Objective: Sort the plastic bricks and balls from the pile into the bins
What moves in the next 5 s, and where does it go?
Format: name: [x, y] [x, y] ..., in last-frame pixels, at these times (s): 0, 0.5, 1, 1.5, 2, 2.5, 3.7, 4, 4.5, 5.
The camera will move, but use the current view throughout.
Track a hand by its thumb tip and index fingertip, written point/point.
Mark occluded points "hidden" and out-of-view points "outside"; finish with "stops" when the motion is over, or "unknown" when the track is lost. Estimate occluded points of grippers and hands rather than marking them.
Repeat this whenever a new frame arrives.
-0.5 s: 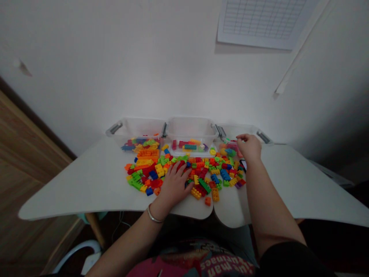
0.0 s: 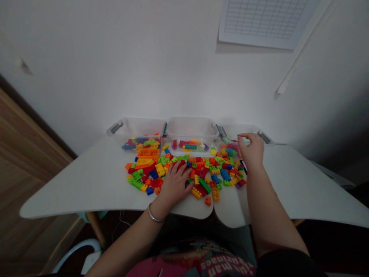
small orange brick: [213, 161] [213, 160] [213, 160] [214, 143] [208, 128] [204, 138] hidden hidden hidden hidden
round yellow piece: [213, 152] [213, 152] [213, 152] [213, 152] [213, 152] [213, 152] [211, 153] [211, 153] [210, 154] [190, 147]
right hand: [239, 138]/[237, 138] [215, 162]/[214, 158] [215, 162]/[215, 159] [214, 148]/[215, 144] [208, 130]/[208, 128] [205, 133]/[205, 134] [211, 155]/[212, 151] [210, 155]/[211, 151] [211, 155]/[212, 153] [201, 169]/[202, 167]

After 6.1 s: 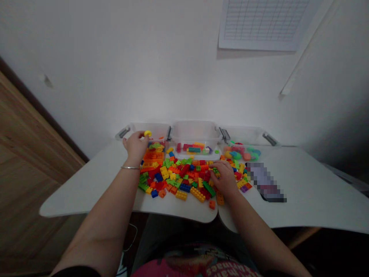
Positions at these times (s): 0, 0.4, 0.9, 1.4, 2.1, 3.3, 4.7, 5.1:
yellow brick: [165, 172] [165, 172] [165, 172] [165, 172] [169, 167] [183, 148] stops
left hand: [146, 135]/[146, 134] [148, 137]/[148, 137] [150, 139]/[150, 134] [168, 175]/[166, 165] [173, 171]/[173, 161] [183, 133]/[182, 135] [185, 174]/[183, 167] [187, 170]/[186, 164]

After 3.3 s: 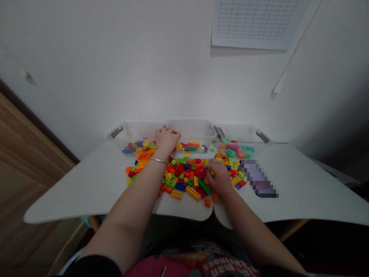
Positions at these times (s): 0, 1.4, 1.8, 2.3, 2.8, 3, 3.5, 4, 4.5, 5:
long red brick: [180, 168] [181, 168] [184, 165] [197, 172] [209, 165] [210, 165] [210, 139] [203, 134] [203, 143] [203, 143]
left hand: [178, 133]/[177, 135] [181, 174]/[178, 167] [183, 170]/[181, 163] [194, 176]/[195, 167] [191, 186]/[188, 170] [192, 184]/[188, 168] stops
right hand: [208, 170]/[203, 169] [208, 170]/[203, 170] [207, 170]/[203, 170] [203, 172]/[201, 169] [207, 167]/[207, 165] [208, 166]/[208, 164] [215, 143]/[216, 140] [205, 131]/[207, 131] [207, 134]/[208, 133] [221, 148]/[220, 146]

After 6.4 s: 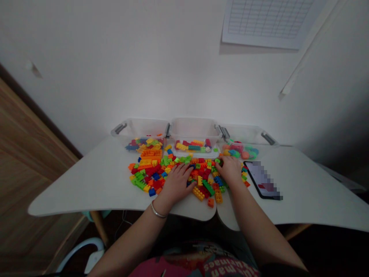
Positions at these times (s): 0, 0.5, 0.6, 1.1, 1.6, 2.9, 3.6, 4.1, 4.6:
round lime green piece: [217, 161] [199, 168] [197, 170] [187, 174] [150, 129] hidden hidden hidden hidden
left hand: [195, 182]/[193, 168] [191, 175]/[192, 166] [189, 172]/[192, 166] [191, 172]/[193, 169] [151, 131]/[150, 128] [176, 156]/[179, 150] [180, 162]/[182, 157] stops
right hand: [217, 162]/[219, 159] [199, 169]/[200, 166] [197, 172]/[197, 169] [198, 172]/[197, 170] [204, 169]/[201, 168] stops

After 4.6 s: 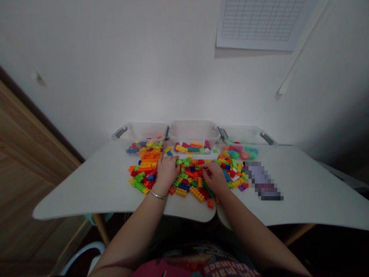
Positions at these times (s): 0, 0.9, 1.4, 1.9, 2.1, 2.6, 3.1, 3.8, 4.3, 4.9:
small lime green brick: hidden [175, 129] [184, 147] hidden hidden hidden hidden hidden hidden hidden
small lime green brick: hidden hidden hidden hidden hidden [181, 161] [180, 161] [180, 133] [181, 132] hidden
left hand: [178, 164]/[179, 157] [177, 132]/[176, 125] [183, 133]/[185, 133] [183, 137]/[187, 131] [182, 152]/[185, 148] [180, 163]/[180, 156] [179, 163]/[180, 159] [181, 138]/[178, 132] [181, 133]/[179, 129] [183, 133]/[176, 121]

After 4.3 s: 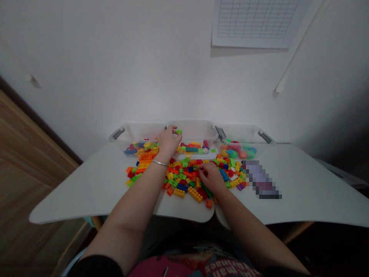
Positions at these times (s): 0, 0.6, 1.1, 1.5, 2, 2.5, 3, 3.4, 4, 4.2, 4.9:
small lime green brick: hidden hidden hidden hidden [194, 163] [195, 163] [205, 159] [214, 133] [205, 136] [202, 146] hidden
left hand: [179, 134]/[177, 129] [180, 134]/[174, 122] [182, 144]/[180, 131] [188, 169]/[191, 162] [188, 171]/[191, 165] stops
right hand: [199, 170]/[196, 171] [199, 171]/[196, 171] [200, 171]/[196, 170] [200, 170]/[197, 166] [198, 171]/[195, 167] [199, 170]/[197, 170] [208, 161]/[207, 160] [215, 136]/[217, 133] [207, 135]/[208, 134] [207, 135]/[208, 135] [200, 163]/[197, 160]

